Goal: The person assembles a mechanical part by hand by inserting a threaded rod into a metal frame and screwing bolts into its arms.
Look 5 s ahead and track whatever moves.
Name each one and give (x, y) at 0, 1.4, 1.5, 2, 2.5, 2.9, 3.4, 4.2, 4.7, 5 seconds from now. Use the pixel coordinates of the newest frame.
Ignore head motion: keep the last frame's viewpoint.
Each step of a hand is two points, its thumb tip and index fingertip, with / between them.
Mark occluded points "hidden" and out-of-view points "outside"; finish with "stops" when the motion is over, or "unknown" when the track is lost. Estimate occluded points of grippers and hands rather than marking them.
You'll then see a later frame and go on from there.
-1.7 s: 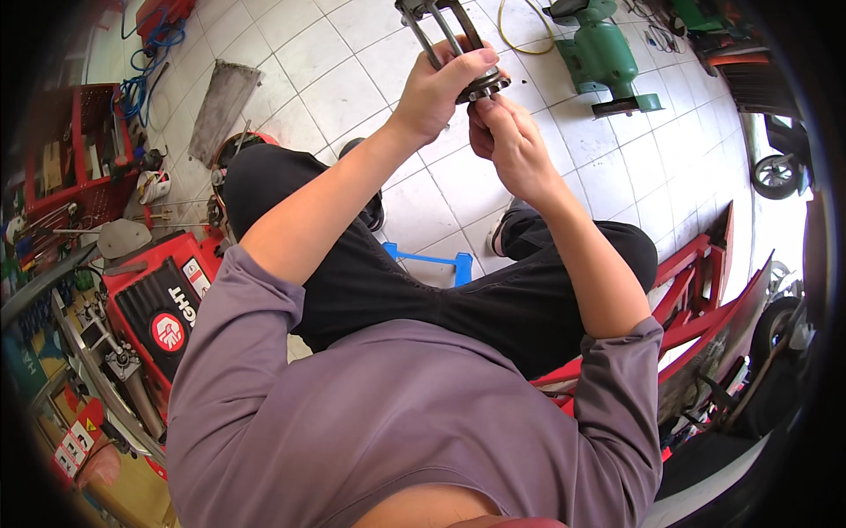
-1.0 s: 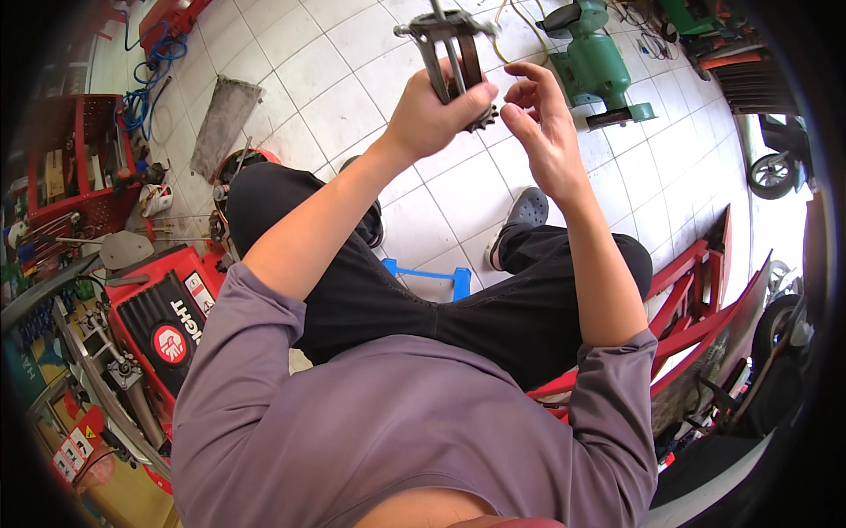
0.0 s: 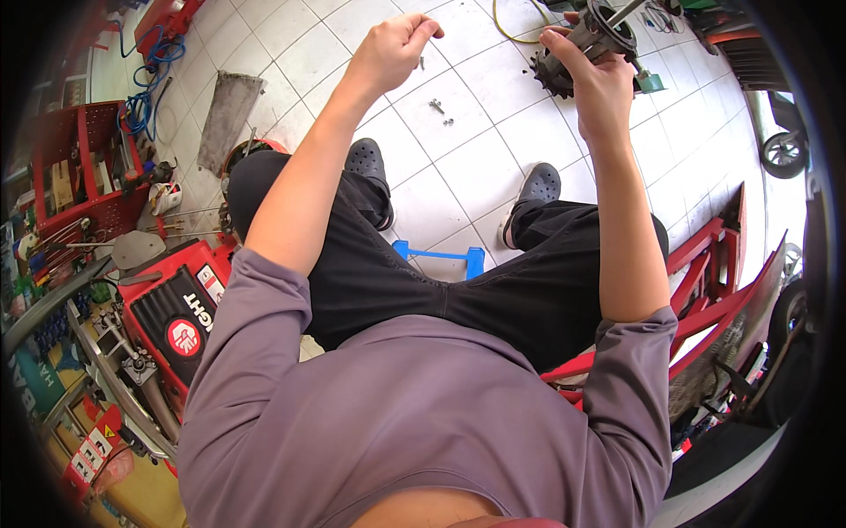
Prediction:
metal puller frame with sprocket and threaded rod: (584, 53) (549, 24) (549, 24) (548, 25) (547, 25) (546, 28) (547, 27) (549, 31) (583, 42) (569, 72)
left hand: (433, 31)/(436, 42) (453, 127)/(455, 126) (450, 128)/(453, 127) (435, 110)/(433, 102) (434, 116)/(437, 110) (431, 110)/(431, 105) (424, 103)/(426, 101) (438, 110)/(432, 106) outside (452, 22)/(455, 31)
right hand: (548, 38)/(552, 31) (539, 53)/(546, 37) (538, 55)/(544, 38) (543, 53)/(548, 37) (540, 52)/(547, 38) (541, 53)/(541, 44) (540, 50)/(544, 51) (538, 57)/(542, 43) (553, 34)/(551, 37) (538, 51)/(536, 51)

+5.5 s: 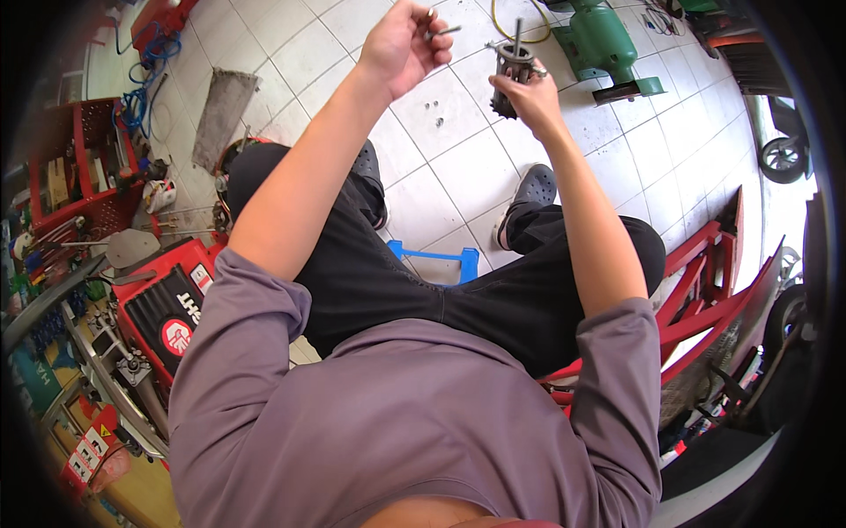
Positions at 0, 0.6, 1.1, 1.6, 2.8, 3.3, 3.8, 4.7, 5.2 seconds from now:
metal puller frame with sprocket and threaded rod: (512, 79) (480, 157) (469, 157) stops
long steel hex bolt: (448, 30) outside outside (451, 13) (511, 41) (506, 46) (502, 48) (493, 53) (490, 46)
small steel hex nut: hidden hidden hidden hidden (498, 36) (495, 45) (493, 48) (485, 46) (480, 45)
left hand: (427, 10)/(432, 20) outside outside outside (491, 44)/(494, 26) (486, 50)/(491, 39) (488, 46)/(490, 44) (483, 62)/(488, 44) (486, 54)/(485, 27)
right hand: (492, 79)/(504, 68) (472, 161)/(483, 156) (461, 162)/(473, 152) (479, 60)/(479, 57) (510, 53)/(511, 37) (506, 55)/(509, 44) (503, 57)/(506, 47) (504, 52)/(491, 50) (508, 45)/(492, 61)

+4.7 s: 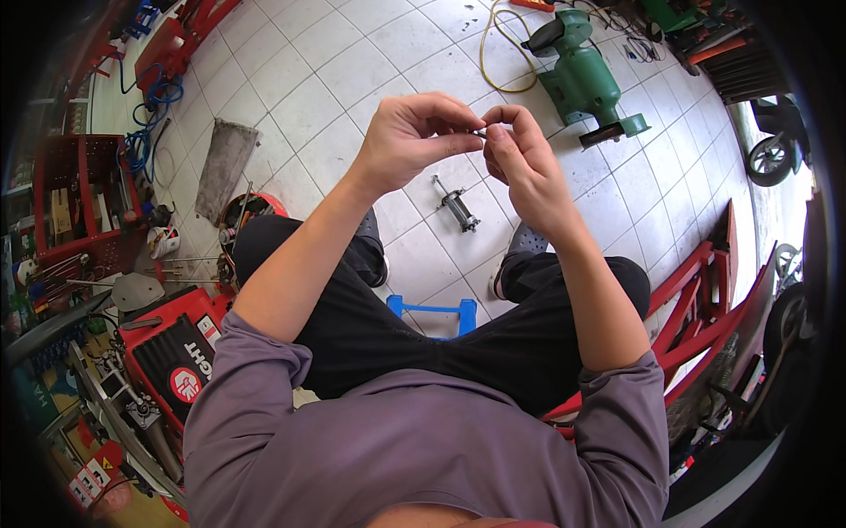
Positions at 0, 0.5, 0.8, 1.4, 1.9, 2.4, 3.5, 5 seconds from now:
long steel hex bolt: (481, 133) (478, 128) (503, 118) (487, 120) (477, 121) (487, 118) (463, 108) (461, 110)
small steel hex nut: (473, 126) (469, 126) (495, 114) (483, 117) (472, 117) (479, 117) (451, 103) (449, 102)
left hand: (472, 142)/(476, 122) (475, 136)/(473, 107) (468, 126)/(455, 101) (466, 120)/(469, 114) (461, 113)/(460, 110) (465, 116)/(463, 114) (440, 99)/(446, 91) (436, 101)/(441, 91)
right hand: (491, 130)/(480, 126) (495, 123)/(480, 138) (519, 114)/(500, 129) (506, 121)/(494, 132) (498, 134)/(476, 127) (506, 129)/(483, 115) outside outside

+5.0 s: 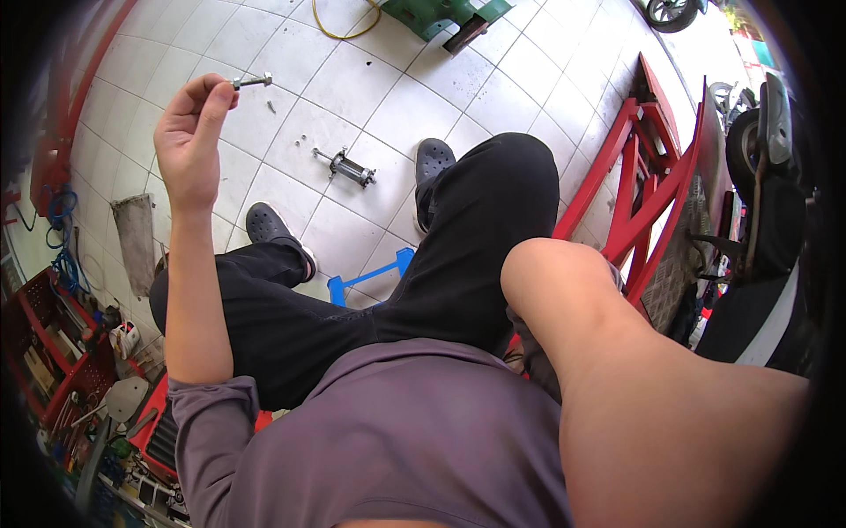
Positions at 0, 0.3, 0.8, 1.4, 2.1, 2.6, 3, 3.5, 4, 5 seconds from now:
long steel hex bolt: (252, 82) (256, 79) (254, 70) (270, 81) (273, 79) (265, 82) (271, 79) (269, 78) (269, 76) (255, 80)
small steel hex nut: (237, 83) (240, 80) (249, 82) (262, 84) (266, 82) (265, 82) (269, 78) (270, 77) (272, 75) (253, 79)
left hand: (221, 90)/(227, 77) (225, 89)/(230, 78) (231, 89)/(229, 75) (255, 99)/(250, 87) (255, 101)/(248, 92) unknown
right hand: outside/(642, 511) outside/(641, 511) (296, 250)/(338, 237) (299, 82)/(268, 78) (301, 80)/(276, 87) (302, 79)/(276, 87) (300, 79)/(278, 86) (296, 78)/(266, 73) (296, 78)/(269, 65) (291, 119)/(246, 87)

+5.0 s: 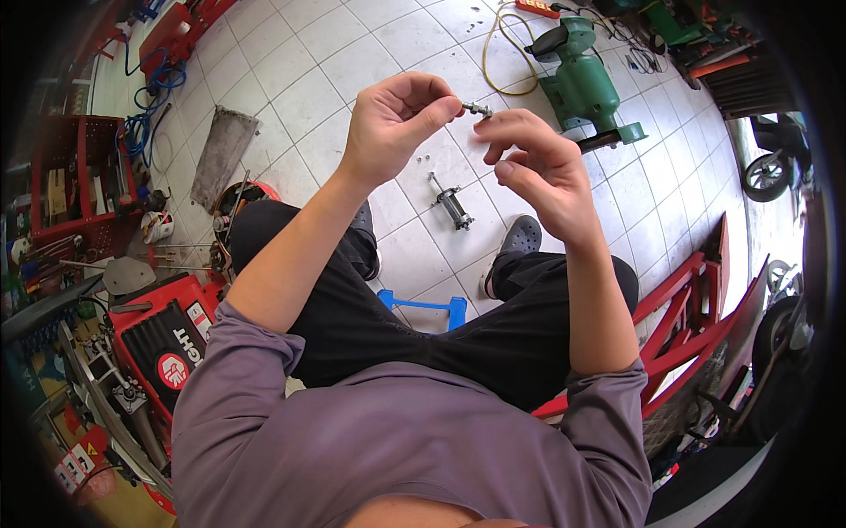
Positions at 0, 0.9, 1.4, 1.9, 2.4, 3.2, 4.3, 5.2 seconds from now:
metal puller frame with sprocket and threaded rod: (453, 207) (453, 207) (453, 207) (457, 201) (481, 161) (514, 159) (545, 75) (504, 207)
long steel hex bolt: (476, 110) (484, 116) (530, 111) (531, 117) (526, 124) hidden hidden hidden
left hand: (451, 106)/(453, 100) (460, 113)/(463, 107) (439, 183)/(431, 190) (450, 201)/(442, 208) (470, 160)/(459, 167) (532, 153)/(526, 149) (418, 159)/(415, 157) (466, 135)/(473, 138)
right hand: (500, 165)/(481, 117) (496, 129)/(496, 113) (545, 108)/(542, 103) (549, 120)/(544, 112) (542, 120)/(543, 114) (512, 134)/(533, 132) (526, 91)/(524, 93) (472, 126)/(485, 116)

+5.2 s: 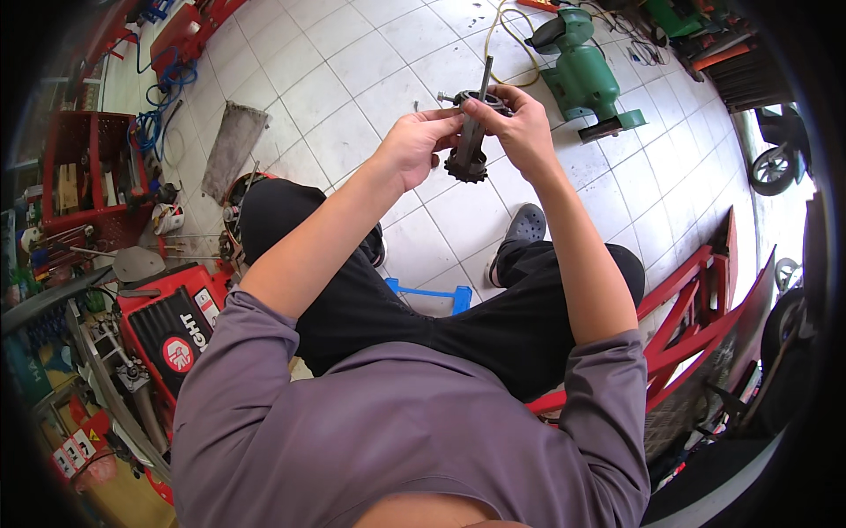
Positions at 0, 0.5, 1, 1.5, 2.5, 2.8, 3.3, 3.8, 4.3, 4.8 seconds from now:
right hand: (465, 103)/(480, 97) (465, 97)/(476, 94) (467, 93)/(465, 108) (476, 84)/(469, 104) (474, 88)/(475, 107) (477, 85)/(477, 106) (474, 87)/(476, 105) stops

